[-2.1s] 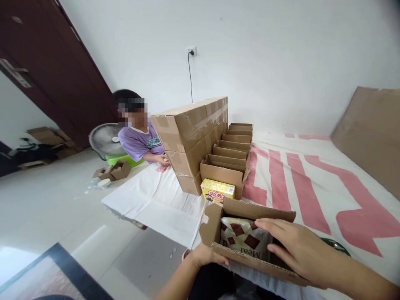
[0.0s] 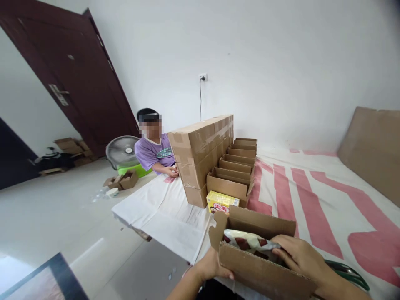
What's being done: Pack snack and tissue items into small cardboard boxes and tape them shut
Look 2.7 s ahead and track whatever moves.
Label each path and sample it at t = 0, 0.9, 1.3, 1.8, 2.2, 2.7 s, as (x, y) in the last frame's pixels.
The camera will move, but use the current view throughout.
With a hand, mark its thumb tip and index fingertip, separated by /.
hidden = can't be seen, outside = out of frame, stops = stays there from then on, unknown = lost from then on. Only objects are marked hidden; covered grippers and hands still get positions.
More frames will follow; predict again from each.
white Super Meal snack pouch: (250, 242) (264, 206) (252, 195) (251, 172) (247, 166) (249, 167)
small cardboard box: (256, 252) (234, 238) stops
left hand: (232, 284)/(235, 242) (186, 231)/(196, 217) (223, 198)/(226, 172) (241, 176)/(240, 170) (240, 167)/(241, 165) (241, 165)/(242, 164)
right hand: (272, 247)/(268, 251) (293, 208)/(291, 217) (277, 190)/(279, 200) (269, 169)/(268, 165) (255, 172)/(257, 166) (255, 173)/(259, 168)

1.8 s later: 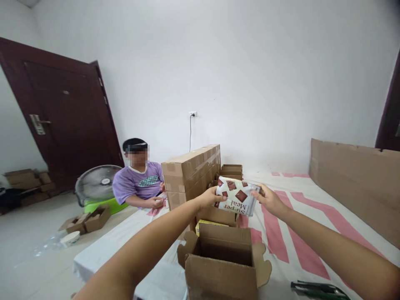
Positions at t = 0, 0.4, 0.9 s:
left hand: (228, 200)/(228, 195) (228, 192)/(228, 190) (228, 190)/(229, 189)
right hand: (251, 192)/(251, 188) (241, 196)/(242, 191) (241, 197)/(244, 193)

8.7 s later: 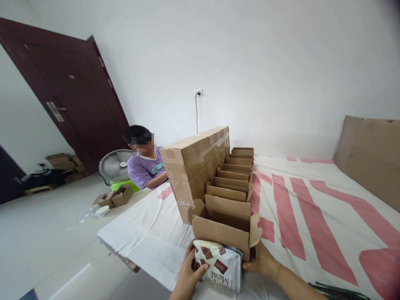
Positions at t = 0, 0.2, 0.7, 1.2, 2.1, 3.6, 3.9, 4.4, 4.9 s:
white Super Meal snack pouch: (218, 264) (219, 264) (219, 263) (219, 262) (215, 254) (226, 233) (226, 232) stops
small cardboard box: (224, 225) (224, 224) (226, 222) (225, 221) (221, 219) (224, 204) (224, 203) stops
left hand: (206, 262)/(201, 243) (206, 262)/(201, 242) (205, 261)/(200, 240) (208, 264)/(201, 242) (204, 257)/(197, 242) (215, 237)/(209, 226) (226, 248)/(233, 233) (226, 244)/(233, 229) (224, 241)/(205, 218)
right hand: (243, 266)/(242, 232) (242, 263)/(242, 231) (241, 257)/(243, 227) (242, 255)/(245, 225) (241, 255)/(244, 236) (240, 252)/(243, 226) (242, 251)/(243, 228) (243, 249)/(245, 229) (246, 248)/(244, 230)

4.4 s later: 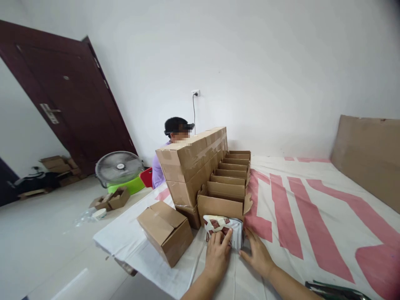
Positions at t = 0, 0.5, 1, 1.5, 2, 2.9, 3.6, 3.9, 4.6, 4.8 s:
white Super Meal snack pouch: (224, 231) (223, 231) (226, 224) (230, 214) (229, 208) (229, 204) stops
small cardboard box: (223, 203) (223, 202) (225, 196) (228, 189) (229, 184) stops
small taped cardboard box: (166, 232) (166, 232) (166, 232) (166, 232) (166, 232) (166, 232) (180, 242) (213, 258) (253, 270) (273, 280)
left hand: (224, 245)/(231, 230) (222, 242)/(203, 219) (226, 234)/(208, 210) (230, 223)/(211, 203) (230, 217)/(213, 200) (239, 258)/(242, 242) (166, 218)/(165, 215) (192, 235)/(190, 223) (219, 251)/(220, 234) (238, 262)/(237, 239)
right hand: (241, 250)/(243, 229) (244, 248)/(243, 231) (245, 246)/(244, 231) (246, 246)/(243, 233) (246, 246)/(244, 233) (245, 245)/(243, 237) (245, 246)/(243, 240) (248, 241)/(244, 238) outside/(321, 283) (339, 289)/(324, 277)

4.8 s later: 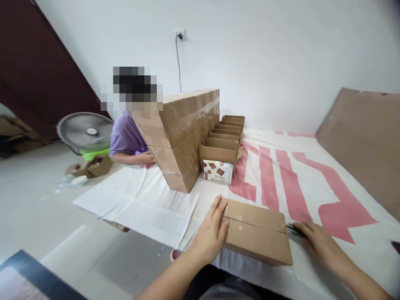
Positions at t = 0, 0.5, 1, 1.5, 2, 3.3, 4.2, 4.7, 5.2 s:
small taped cardboard box: (255, 231) (252, 237) (251, 238) (252, 237) (252, 238) (252, 233) (251, 231) stops
green utility knife: (301, 232) (247, 216) (256, 217) (274, 220) (275, 220) hidden hidden (315, 248) (315, 248)
right hand: (302, 232)/(292, 225) (253, 210)/(239, 207) (247, 216)/(236, 211) (264, 221)/(250, 214) (261, 222)/(249, 215) (274, 216)/(265, 210) (274, 216)/(269, 219) (337, 293)/(326, 286) outside/(330, 287)

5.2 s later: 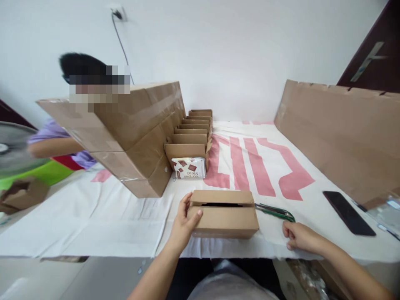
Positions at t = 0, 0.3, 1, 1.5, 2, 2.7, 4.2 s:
small taped cardboard box: (223, 213) (224, 214) (230, 223) (229, 226) (227, 229) (227, 219) (225, 215)
left hand: (201, 208)/(193, 194) (196, 216)/(193, 206) (193, 251)/(211, 235) (197, 245)/(198, 245) (190, 262)/(198, 246) (193, 251)/(201, 240) (193, 236)/(195, 235)
right hand: (294, 247)/(289, 238) (292, 246)/(288, 237) (290, 246)/(287, 238) (269, 221)/(263, 214) (255, 230)/(252, 229) (257, 228)/(246, 199) unknown

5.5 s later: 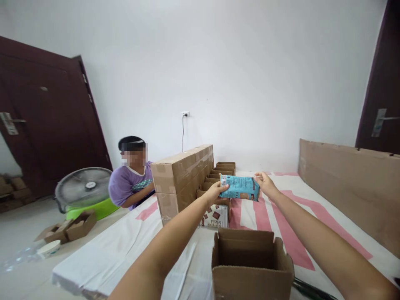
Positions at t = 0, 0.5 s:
right hand: (254, 176)/(253, 177) (244, 187)/(245, 187)

